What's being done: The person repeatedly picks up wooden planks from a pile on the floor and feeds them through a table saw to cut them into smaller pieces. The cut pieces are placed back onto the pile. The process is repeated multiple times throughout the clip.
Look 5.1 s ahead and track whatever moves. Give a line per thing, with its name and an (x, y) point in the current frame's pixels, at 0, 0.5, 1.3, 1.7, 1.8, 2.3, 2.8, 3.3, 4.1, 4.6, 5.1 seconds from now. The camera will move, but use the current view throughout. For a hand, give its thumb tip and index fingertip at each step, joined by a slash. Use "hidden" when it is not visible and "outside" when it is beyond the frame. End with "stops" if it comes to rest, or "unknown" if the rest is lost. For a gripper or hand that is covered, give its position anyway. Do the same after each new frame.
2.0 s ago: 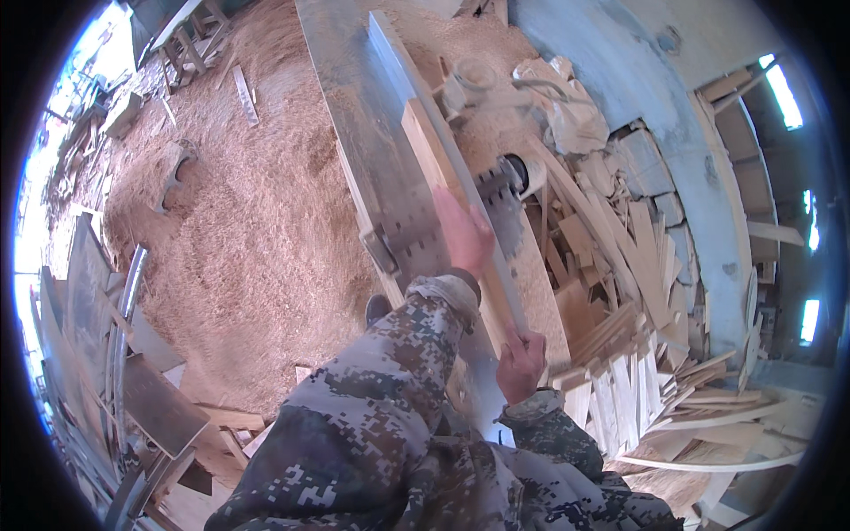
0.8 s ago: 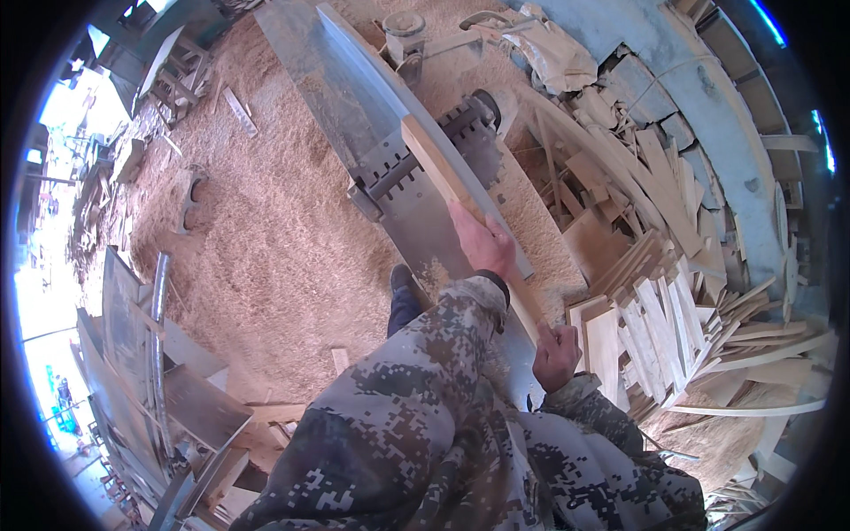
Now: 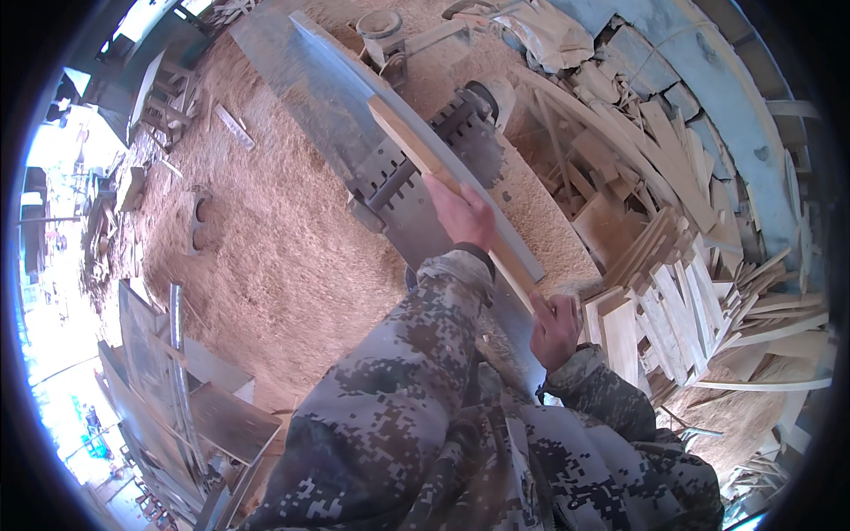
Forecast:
light wooden plank with wavy grain: (462, 199) (434, 172) (394, 131) (376, 114) (372, 108) (363, 94) (359, 85) (342, 66) (367, 168) (513, 264) (498, 249)
left hand: (465, 183)/(426, 173) (431, 149)/(394, 147) (382, 111)/(359, 106) (372, 91)/(343, 93) (369, 87)/(340, 89) (359, 69)/(330, 72) (350, 56)/(326, 61) (341, 43)/(318, 46) (382, 176)/(357, 151) (536, 286)/(493, 253) (502, 234)/(465, 219)
right hand: (541, 317)/(532, 294) (512, 285)/(504, 260) (467, 243)/(463, 206) (450, 215)/(443, 182) (446, 209)/(438, 176) (431, 175)/(413, 148) (418, 153)/(397, 122) (403, 131)/(384, 104) (454, 272)/(464, 236) (569, 371)/(576, 351) (564, 351)/(567, 326)

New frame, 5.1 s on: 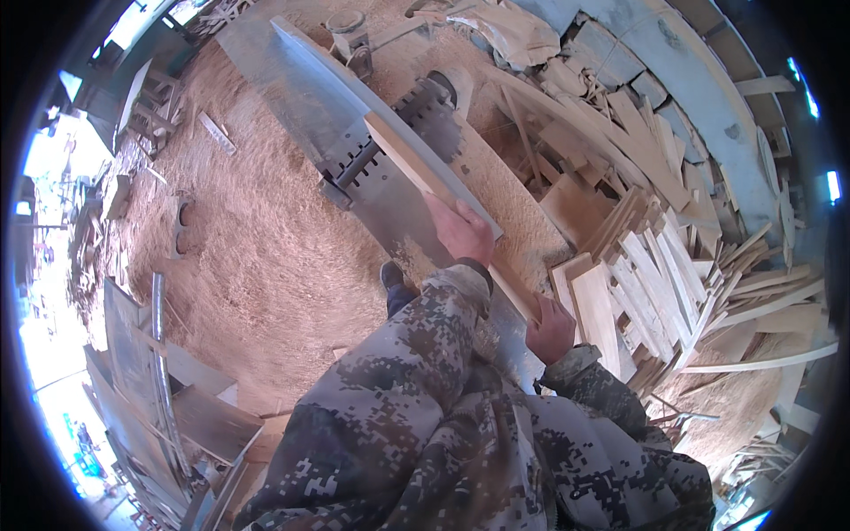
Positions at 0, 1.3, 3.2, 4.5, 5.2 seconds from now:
light wooden plank with wavy grain: (460, 219) (425, 180) (382, 140) (340, 100) (315, 74)
left hand: (461, 203)/(426, 192) (426, 166)/(394, 159) (372, 116)/(359, 118) (334, 83)/(319, 86) (311, 60)/(308, 66)
right hand: (536, 320)/(536, 294) (508, 287)/(500, 263) (455, 239)/(446, 209) (409, 178)/(396, 152) (370, 134)/(356, 113)

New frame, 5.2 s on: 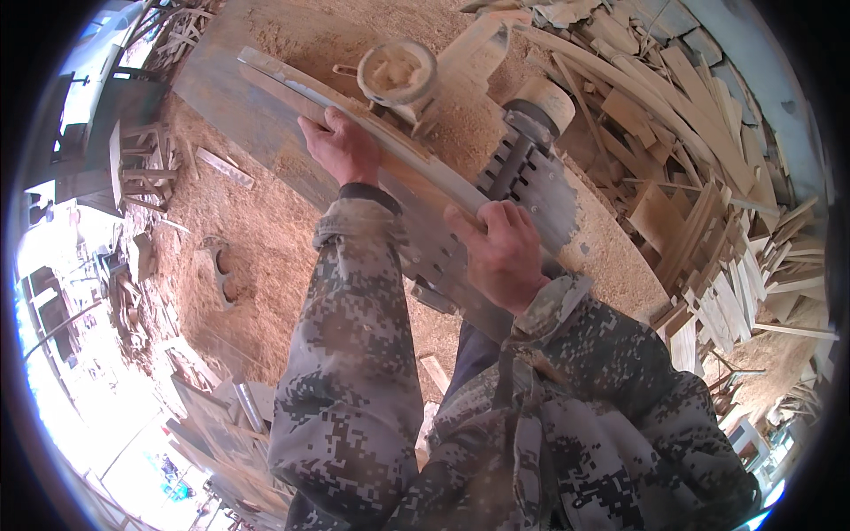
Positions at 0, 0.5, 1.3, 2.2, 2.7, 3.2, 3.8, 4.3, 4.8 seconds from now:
light wooden plank with wavy grain: (352, 143) (337, 118) (408, 201) (610, 317) (598, 327) (621, 332) (678, 370) (694, 414) (706, 431)
left hand: (330, 110)/(328, 116) (302, 87)/(294, 91) (353, 310)/(332, 255) (603, 432)/(605, 409) (592, 424)/(591, 405) (645, 410)/(645, 410) (690, 447)/(695, 434) (683, 461)/(687, 443) (644, 472)/(646, 451)
right hand: (474, 237)/(448, 213) (426, 198)/(399, 170) (506, 373)/(497, 342) (604, 443)/(600, 436) (589, 440)/(579, 437) (599, 452)/(590, 446) (651, 482)/(656, 462) (679, 487)/(687, 474) (652, 436)/(654, 434)

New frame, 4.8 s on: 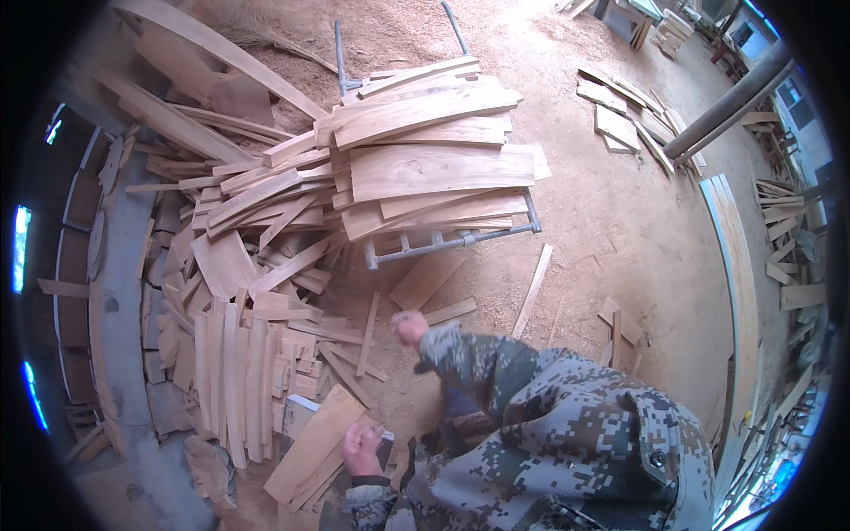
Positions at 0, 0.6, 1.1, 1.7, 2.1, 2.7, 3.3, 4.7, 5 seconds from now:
smooth pale wooden plank: (313, 442) (295, 429) (284, 439) (305, 511) outside (298, 512) outside (294, 523) outside
left hand: (368, 431)/(355, 422) (377, 451)/(367, 446) (379, 462)/(373, 457) (324, 493)/(322, 490) (332, 522)/(320, 520) (295, 498)/(299, 508) (289, 527)/outside (294, 503)/(297, 514) (291, 514)/(295, 523)
right hand: (390, 326)/(386, 325) (332, 397)/(296, 378) (333, 394)/(292, 378) (351, 482)/(314, 477) (288, 486)/(277, 495) (315, 464)/(306, 465) (302, 513)/(294, 520) (315, 479)/(306, 486) (308, 498)/(299, 505)

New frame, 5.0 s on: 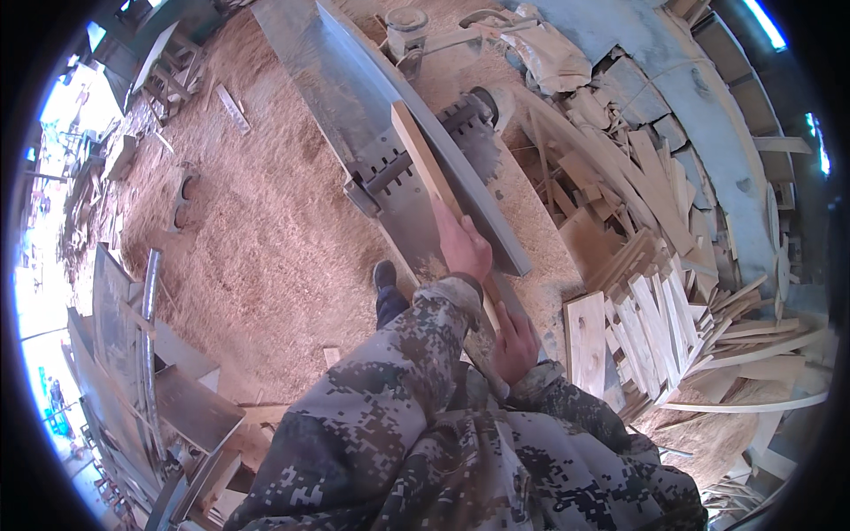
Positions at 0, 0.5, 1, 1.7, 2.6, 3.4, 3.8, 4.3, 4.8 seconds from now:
smooth pale wooden plank: (457, 223) (398, 135) (351, 66) (490, 254) (459, 202) (450, 191) (421, 149) (386, 101) (352, 69)
left hand: (465, 219)/(435, 195) (403, 125)/(374, 109) (354, 53)/(346, 53) (497, 255)/(472, 233) (452, 190)/(428, 173) (430, 161)/(408, 147) (401, 122)/(383, 113) (361, 76)/(354, 71) (344, 50)/(334, 50)
right hand: (502, 333)/(500, 302) (447, 238)/(439, 198) (388, 138)/(379, 101) (541, 355)/(538, 337) (520, 307)/(516, 284) (526, 334)/(519, 312) (495, 294)/(491, 269) (443, 215)/(439, 197) (374, 156)/(387, 137)

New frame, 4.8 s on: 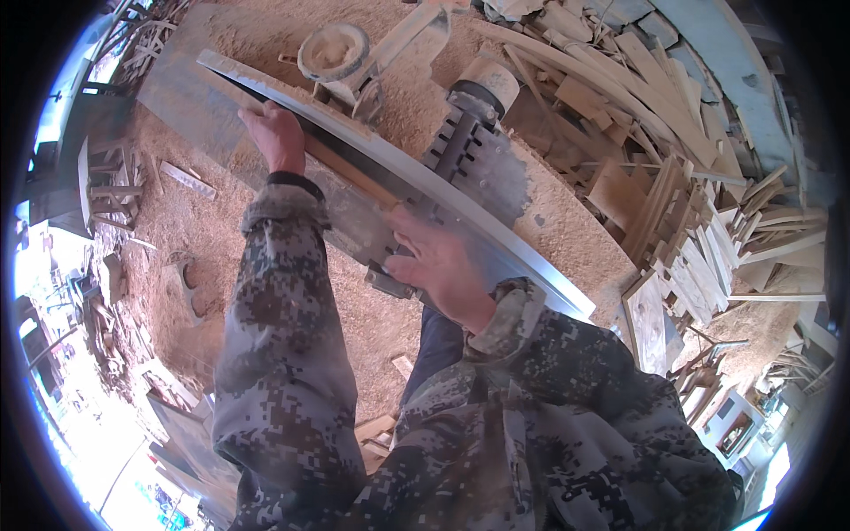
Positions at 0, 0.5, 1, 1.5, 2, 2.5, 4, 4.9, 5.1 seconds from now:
smooth pale wooden plank: (292, 137) (367, 206) (556, 303) (536, 280) (519, 268) (493, 248) (435, 214) (348, 167) (334, 156)
left hand: (268, 103)/(255, 105) (358, 166)/(312, 156) (552, 296)/(518, 281) (521, 265)/(485, 249) (502, 251)/(463, 235) (451, 215)/(413, 201) (358, 159)/(333, 149) (280, 129)/(268, 129) (272, 123)/(257, 121)
right hand: (390, 266)/(388, 217) (457, 295)/(459, 258) (612, 364)/(615, 350) (607, 341)/(609, 326) (596, 335)/(599, 317) (576, 318)/(591, 287) (558, 348)/(551, 314) (472, 310)/(467, 267) (446, 296)/(442, 254)

